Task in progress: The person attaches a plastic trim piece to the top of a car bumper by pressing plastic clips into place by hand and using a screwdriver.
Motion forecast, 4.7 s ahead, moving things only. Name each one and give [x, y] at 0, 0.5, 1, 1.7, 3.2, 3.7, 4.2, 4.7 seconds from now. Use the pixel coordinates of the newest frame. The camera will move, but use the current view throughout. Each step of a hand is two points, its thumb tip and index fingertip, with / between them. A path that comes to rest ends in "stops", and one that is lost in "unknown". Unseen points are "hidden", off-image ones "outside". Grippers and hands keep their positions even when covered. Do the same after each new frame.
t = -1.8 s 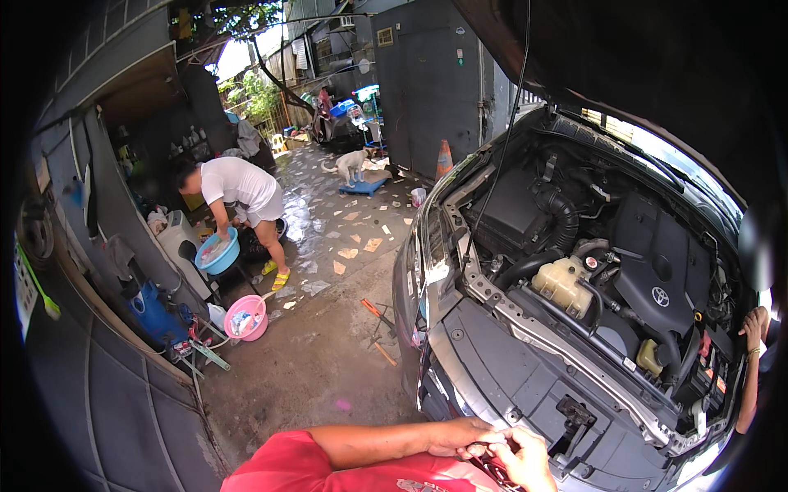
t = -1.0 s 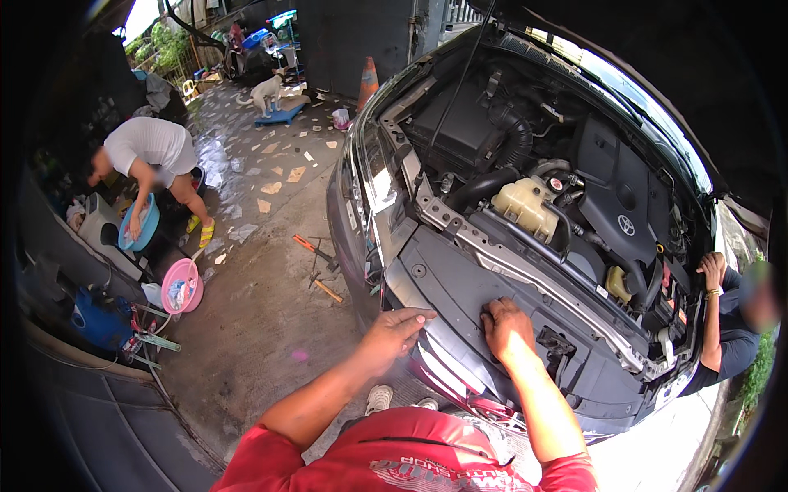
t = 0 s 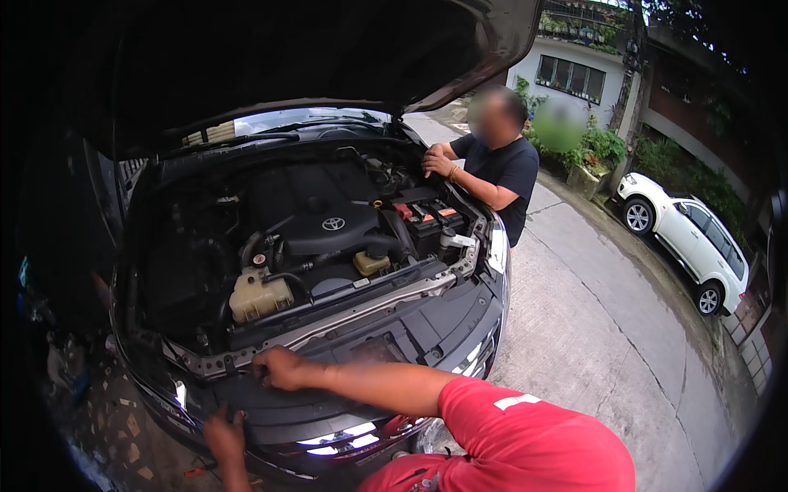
small black plastic clip: [260, 373] [239, 351] [230, 356] [237, 351] [236, 347] [232, 353] hidden hidden
left hand: [240, 419]/[222, 407] [246, 415]/[230, 404] [246, 408]/[231, 400] [249, 406]/[236, 398] [245, 408]/[230, 399] [240, 409]/[233, 406] [233, 413]/[230, 404] [277, 429]/[305, 424]
right hand: [265, 385]/[260, 376] [237, 352]/[234, 347] [232, 353]/[226, 349] [237, 348]/[231, 344] [229, 347]/[232, 346] [233, 350]/[221, 344] [248, 354]/[224, 332] [317, 449]/[297, 442]

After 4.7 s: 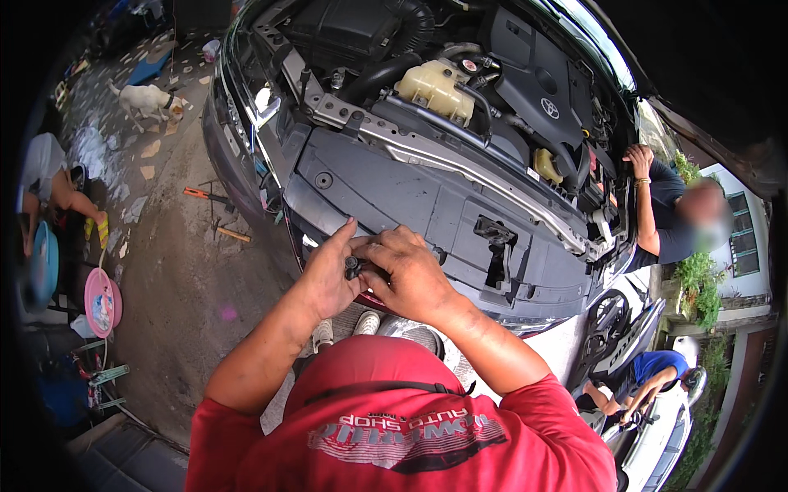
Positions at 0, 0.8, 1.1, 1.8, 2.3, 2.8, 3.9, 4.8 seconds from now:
small black plastic clip: hidden [393, 253] [426, 202] [386, 191] [390, 188] [351, 182] hidden [331, 181]
left hand: [348, 221]/[378, 239] [394, 252]/[398, 257] [372, 231]/[376, 229] [327, 222]/[317, 205] [325, 226]/[315, 208] [336, 227]/[326, 203] [330, 226]/[324, 202] [340, 224]/[333, 203]
right hand: [373, 276]/[362, 253] [400, 264]/[398, 250] [420, 211]/[425, 202] [391, 197]/[391, 189] [397, 192]/[391, 185] [357, 186]/[356, 176] [328, 187]/[327, 179] [341, 184]/[333, 178]

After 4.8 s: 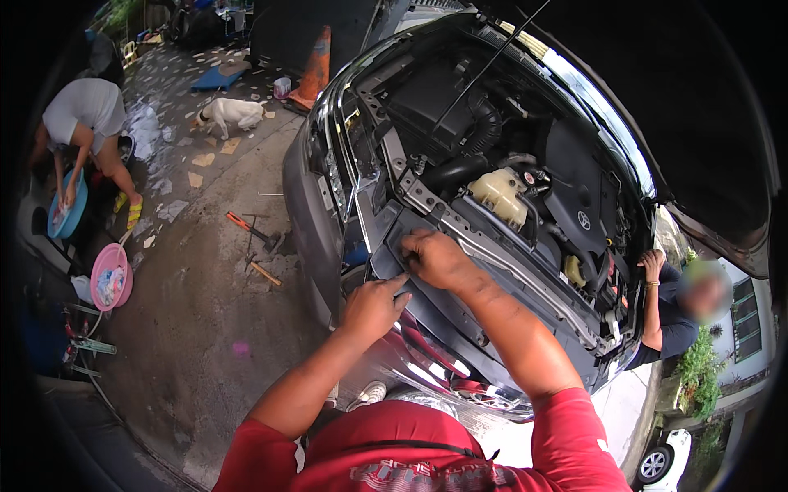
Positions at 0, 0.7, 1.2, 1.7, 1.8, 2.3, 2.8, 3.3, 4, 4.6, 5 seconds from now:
bunch of small black plastic clips: hidden hidden hidden hidden hidden hidden [398, 384] [437, 377] [429, 367] hidden hidden
small black plastic clip: hidden hidden hidden hidden hidden hidden hidden [467, 372] [488, 310] [475, 374] [485, 348]
left hand: [409, 296]/[404, 277] [411, 289]/[403, 259] [398, 291]/[392, 262] [403, 289]/[396, 260] [401, 290]/[393, 261] [381, 309]/[373, 288] [403, 343]/[426, 359] [454, 351]/[466, 366] [444, 351]/[451, 356] [473, 368]/[465, 374] [478, 357]/[474, 354]
right hand: [416, 262]/[410, 255] [419, 257]/[414, 251] [418, 257]/[416, 249] [414, 256]/[414, 250] [415, 257]/[414, 249] [429, 280]/[418, 252] [409, 394]/[411, 377] [465, 379]/[469, 365] [486, 316]/[491, 308] [478, 378]/[481, 373] [490, 353]/[493, 346]

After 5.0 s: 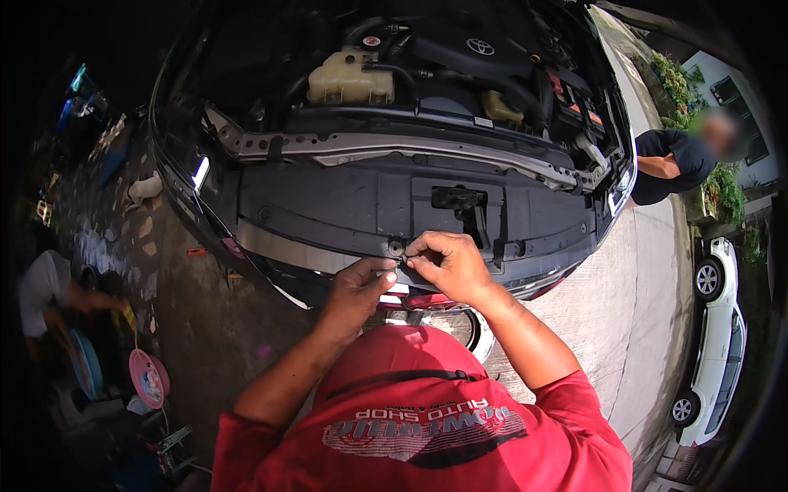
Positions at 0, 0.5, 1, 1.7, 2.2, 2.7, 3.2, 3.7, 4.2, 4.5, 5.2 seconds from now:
small black plastic clip: [403, 258] [396, 241] hidden hidden [395, 243] hidden hidden hidden hidden hidden hidden
left hand: [394, 274]/[394, 270] [361, 283]/[357, 268] [361, 285]/[358, 271] [372, 288]/[371, 274] [355, 281]/[356, 268] [384, 288]/[410, 264] [451, 272]/[463, 272] [483, 251]/[485, 250] [478, 247]/[473, 240] [466, 248]/[460, 242] [452, 256]/[451, 252]
right hand: [411, 261]/[412, 252] [404, 249]/[404, 246] [394, 251]/[396, 246] [404, 248]/[402, 239] [410, 266]/[400, 250] [399, 307]/[394, 282] [458, 292]/[463, 269] [519, 248]/[527, 238] [550, 226]/[554, 220] [588, 231]/[591, 223] [584, 231]/[577, 224]

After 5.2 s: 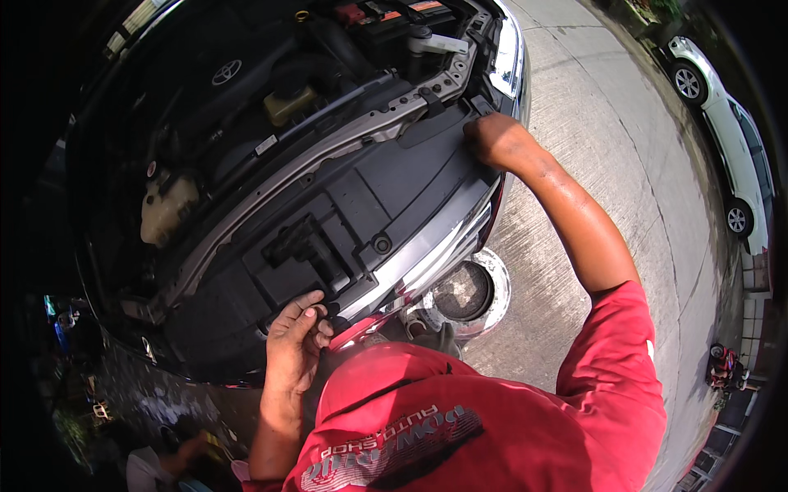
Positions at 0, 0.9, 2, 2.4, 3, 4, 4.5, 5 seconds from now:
left hand: [309, 307]/[318, 295] [358, 318]/[363, 291] [317, 331]/[321, 303] [307, 340]/[311, 310] [278, 375]/[280, 355] [269, 386]/[274, 365] stops
right hand: [485, 143]/[473, 139] [364, 339]/[340, 317] [404, 182]/[405, 174] [372, 167]/[370, 160] [325, 165]/[326, 158] [331, 155]/[332, 150] [334, 172]/[318, 145] [336, 201]/[320, 155]

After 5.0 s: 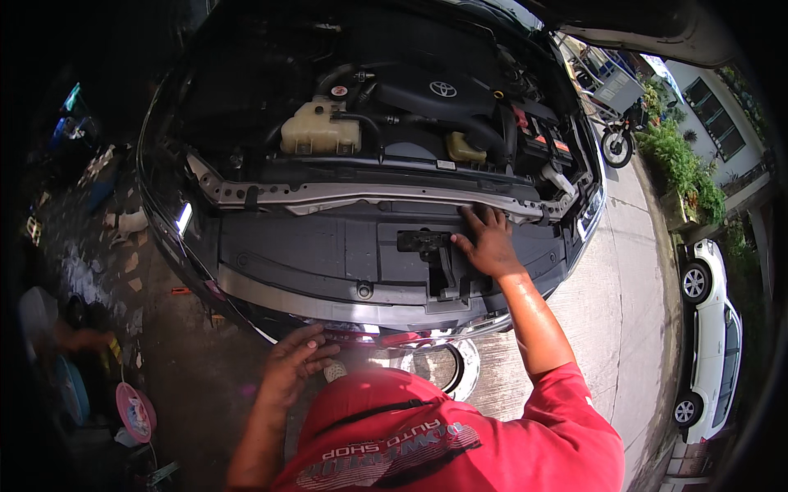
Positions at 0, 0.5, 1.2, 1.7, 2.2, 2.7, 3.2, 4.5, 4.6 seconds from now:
left hand: [313, 343]/[318, 327] [317, 361]/[313, 346] [314, 444]/[306, 439] [244, 487]/[236, 483] [246, 470]/[239, 463] [166, 436]/[162, 433] [172, 425]/[176, 429] [104, 371]/[106, 372] [111, 384]/[114, 387]
right hand: [459, 238]/[472, 201] [441, 254]/[446, 217] [366, 400]/[359, 382] [303, 441]/[297, 424] [209, 353]/[203, 331] [165, 211]/[159, 182] [169, 205]/[164, 169] [176, 209]/[175, 166] [176, 209]/[176, 167]

